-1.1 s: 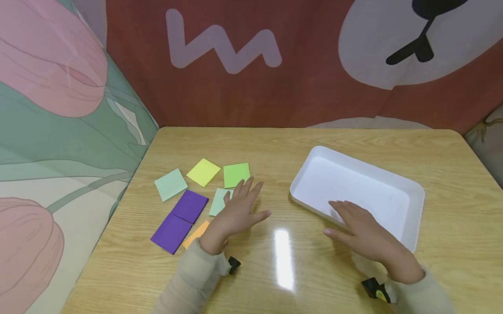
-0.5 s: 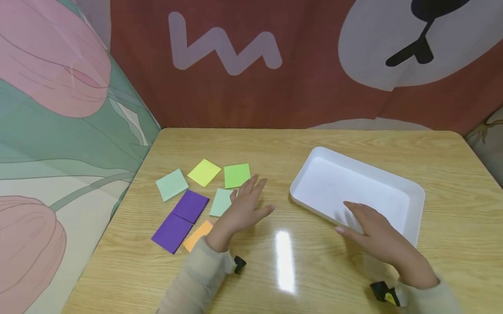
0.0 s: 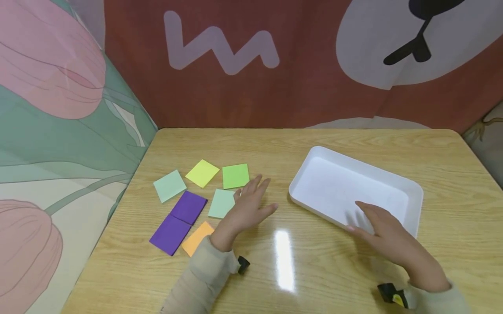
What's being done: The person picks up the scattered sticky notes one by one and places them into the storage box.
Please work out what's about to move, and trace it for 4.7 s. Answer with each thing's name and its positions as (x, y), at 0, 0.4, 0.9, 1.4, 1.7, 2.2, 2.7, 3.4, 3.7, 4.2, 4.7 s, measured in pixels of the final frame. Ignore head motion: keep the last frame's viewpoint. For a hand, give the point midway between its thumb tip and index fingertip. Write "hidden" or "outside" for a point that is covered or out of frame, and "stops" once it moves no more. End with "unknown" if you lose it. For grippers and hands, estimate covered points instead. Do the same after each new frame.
left hand: (275, 192) (282, 193) (291, 194) (302, 195) unknown
right hand: (355, 214) (364, 213) (376, 215) (384, 214) (388, 214) (398, 215) (408, 216) (412, 219) (414, 219) (409, 222) (409, 227)

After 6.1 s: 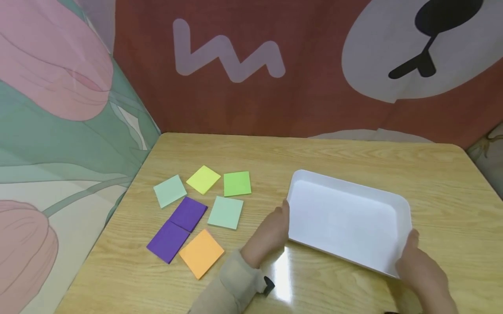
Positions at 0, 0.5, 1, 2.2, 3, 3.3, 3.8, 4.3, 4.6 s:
white rectangular plastic tray: (349, 221) (345, 226) (339, 230) (335, 232) (327, 236) (322, 237) (318, 235) stops
left hand: (286, 212) (282, 216) (277, 224) (273, 224) (265, 234) (256, 242) (213, 246) stops
right hand: (415, 242) (414, 245) (410, 247) (407, 243) (399, 243) (393, 242) stops

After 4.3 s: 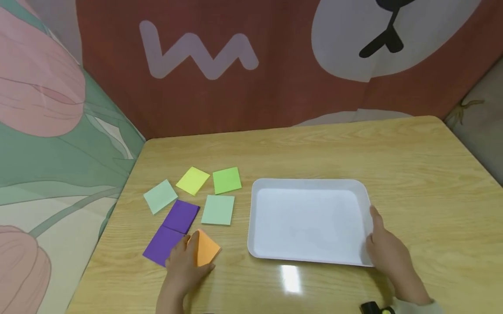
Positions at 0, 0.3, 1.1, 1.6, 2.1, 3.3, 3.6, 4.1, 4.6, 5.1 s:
orange sticky note pad: (202, 249) (202, 248) (203, 244) (208, 240) (217, 236) (244, 232) (248, 233) (254, 233) (262, 234) (268, 234)
left hand: (208, 249) (207, 248) (208, 239) (214, 237) (224, 232) (251, 231) (255, 230) (261, 231) (268, 232) (274, 233)

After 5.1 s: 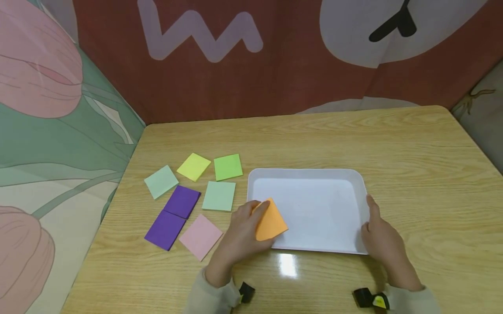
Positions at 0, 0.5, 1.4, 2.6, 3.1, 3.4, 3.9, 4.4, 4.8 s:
left hand: (274, 221) (277, 222) (280, 224) (281, 229) (281, 223) (278, 224) (262, 221) (251, 221) (243, 221)

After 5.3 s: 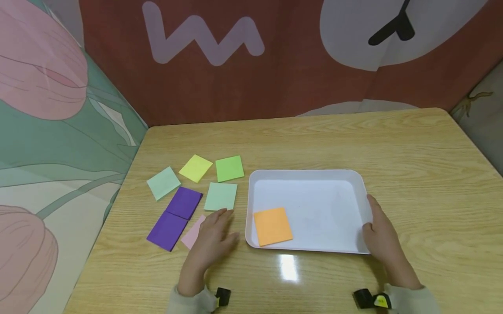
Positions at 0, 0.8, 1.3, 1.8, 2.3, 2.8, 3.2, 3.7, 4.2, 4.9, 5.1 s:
pink sticky note pad: (196, 235) (196, 235) (196, 235) (209, 230) (209, 229) (211, 228) (213, 226) (221, 220) (237, 221) (247, 218) (251, 218)
left hand: (237, 223) (222, 225) (216, 229) (216, 229) (218, 232) (216, 230) (219, 226) (229, 219) (248, 220) (256, 219) (260, 218)

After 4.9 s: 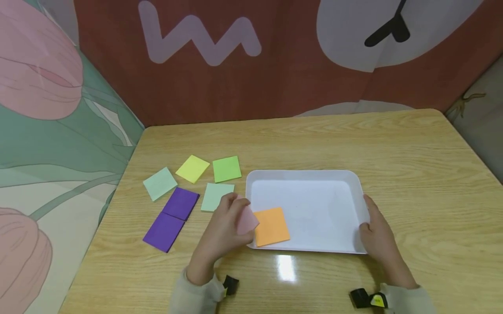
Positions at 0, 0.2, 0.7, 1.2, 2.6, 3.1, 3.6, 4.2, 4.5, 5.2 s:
pink sticky note pad: (243, 219) (246, 219) (255, 219) (260, 220) (271, 222) (272, 224) (273, 225) stops
left hand: (253, 219) (256, 218) (265, 220) (269, 221) (281, 225) (282, 227) stops

